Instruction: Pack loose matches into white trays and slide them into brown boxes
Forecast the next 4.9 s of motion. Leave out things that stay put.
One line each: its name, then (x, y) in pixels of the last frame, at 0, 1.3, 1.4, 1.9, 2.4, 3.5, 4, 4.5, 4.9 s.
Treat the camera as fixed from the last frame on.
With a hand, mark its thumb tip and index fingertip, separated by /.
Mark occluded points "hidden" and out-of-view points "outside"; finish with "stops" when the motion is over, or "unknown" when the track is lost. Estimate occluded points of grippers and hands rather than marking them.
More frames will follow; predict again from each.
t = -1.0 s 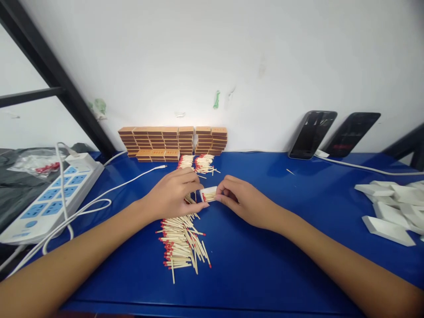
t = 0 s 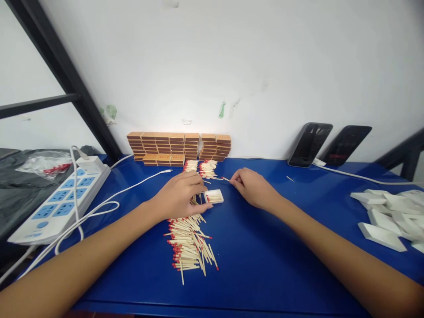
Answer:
white matchbox tray: (214, 197) (222, 211) (222, 212) (219, 208) (212, 192) (214, 196) (214, 196) (214, 196) (212, 193)
red-tipped match: hidden (208, 181) (208, 181) (207, 179) (212, 190) hidden hidden hidden hidden
left hand: (212, 205)/(207, 195) (222, 222)/(216, 209) (220, 221)/(215, 208) (216, 218)/(211, 206) (212, 201)/(207, 190) stops
right hand: (234, 180)/(234, 185) (213, 182)/(214, 185) (212, 183)/(212, 186) (211, 182)/(213, 184) (221, 188)/(222, 191) (221, 180)/(223, 182) (228, 183)/(232, 186) (222, 186)/(225, 185) (221, 184)/(223, 186)

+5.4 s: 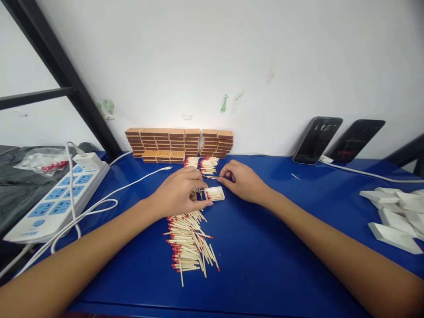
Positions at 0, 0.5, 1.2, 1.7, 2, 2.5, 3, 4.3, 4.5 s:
red-tipped match: (213, 178) (212, 178) (215, 176) (212, 187) hidden hidden hidden hidden hidden
red-tipped match: hidden hidden hidden hidden hidden (208, 175) (213, 184) hidden hidden
right hand: (220, 178)/(222, 179) (218, 178)/(219, 179) (222, 174)/(222, 177) (218, 184)/(218, 187) (212, 179)/(214, 178) (213, 176)/(214, 178) (219, 183)/(222, 186) (214, 174)/(215, 174) (216, 174)/(217, 176)

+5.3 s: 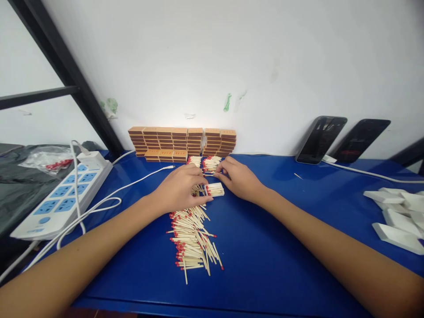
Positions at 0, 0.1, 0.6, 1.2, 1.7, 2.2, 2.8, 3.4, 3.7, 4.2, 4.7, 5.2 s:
red-tipped match: hidden hidden hidden hidden hidden hidden (211, 172) (216, 176) (216, 184) hidden hidden hidden
right hand: (217, 174)/(217, 174) (215, 175)/(215, 175) (223, 175)/(224, 177) (221, 170)/(224, 173) (221, 175)/(223, 176) (221, 176)/(224, 178) (217, 172)/(216, 173) (223, 174)/(224, 177) (225, 182)/(226, 185) (220, 185)/(219, 187) (220, 175)/(221, 179) (218, 173)/(219, 175)

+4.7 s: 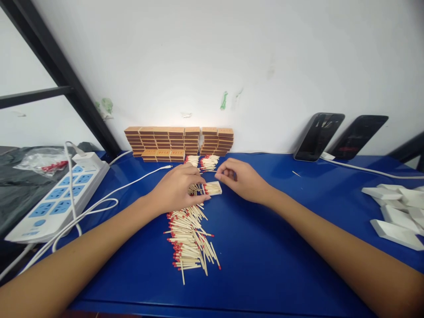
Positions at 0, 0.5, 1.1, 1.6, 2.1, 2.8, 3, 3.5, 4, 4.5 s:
right hand: (217, 175)/(218, 178) (215, 173)/(217, 175) (215, 172)/(216, 174) (216, 177)/(216, 177) (217, 177)/(218, 177) (222, 178)/(223, 180) (222, 175)/(225, 176) (219, 182)/(220, 183) (221, 180)/(221, 182) (210, 169)/(212, 171)

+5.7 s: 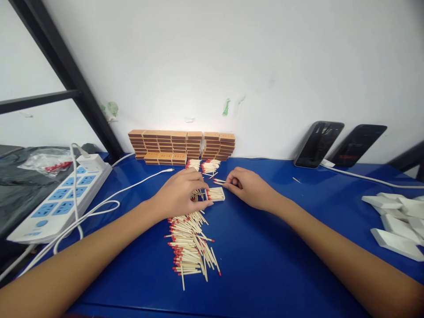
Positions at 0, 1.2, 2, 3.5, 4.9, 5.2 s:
small bunch of matches: (220, 182) (219, 180) (220, 182) (215, 189) hidden hidden
right hand: (226, 184)/(228, 187) (226, 181)/(227, 181) (228, 183)/(228, 183) (223, 188)/(224, 191) (218, 179)/(219, 181) (222, 178)/(223, 180)

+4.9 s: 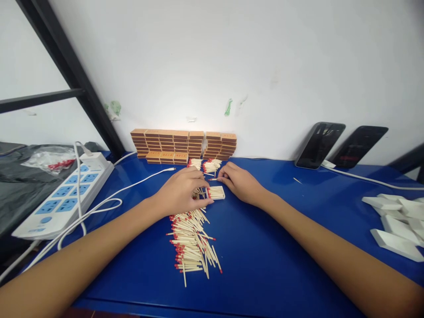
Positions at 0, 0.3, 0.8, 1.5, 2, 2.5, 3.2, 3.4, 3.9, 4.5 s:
red-tipped match: (213, 179) (216, 179) (216, 190) hidden hidden hidden hidden hidden hidden hidden
left hand: (213, 202)/(210, 190) (213, 201)/(209, 190) (216, 204)/(213, 192) (218, 207)/(216, 193) stops
right hand: (220, 178)/(220, 180) (224, 177)/(224, 180) (224, 189)/(224, 190) (224, 191)/(222, 193) (227, 186)/(225, 188) (225, 193)/(223, 194) (223, 197)/(223, 195) (222, 198)/(222, 196) (222, 200)/(218, 201) (228, 203)/(221, 208)

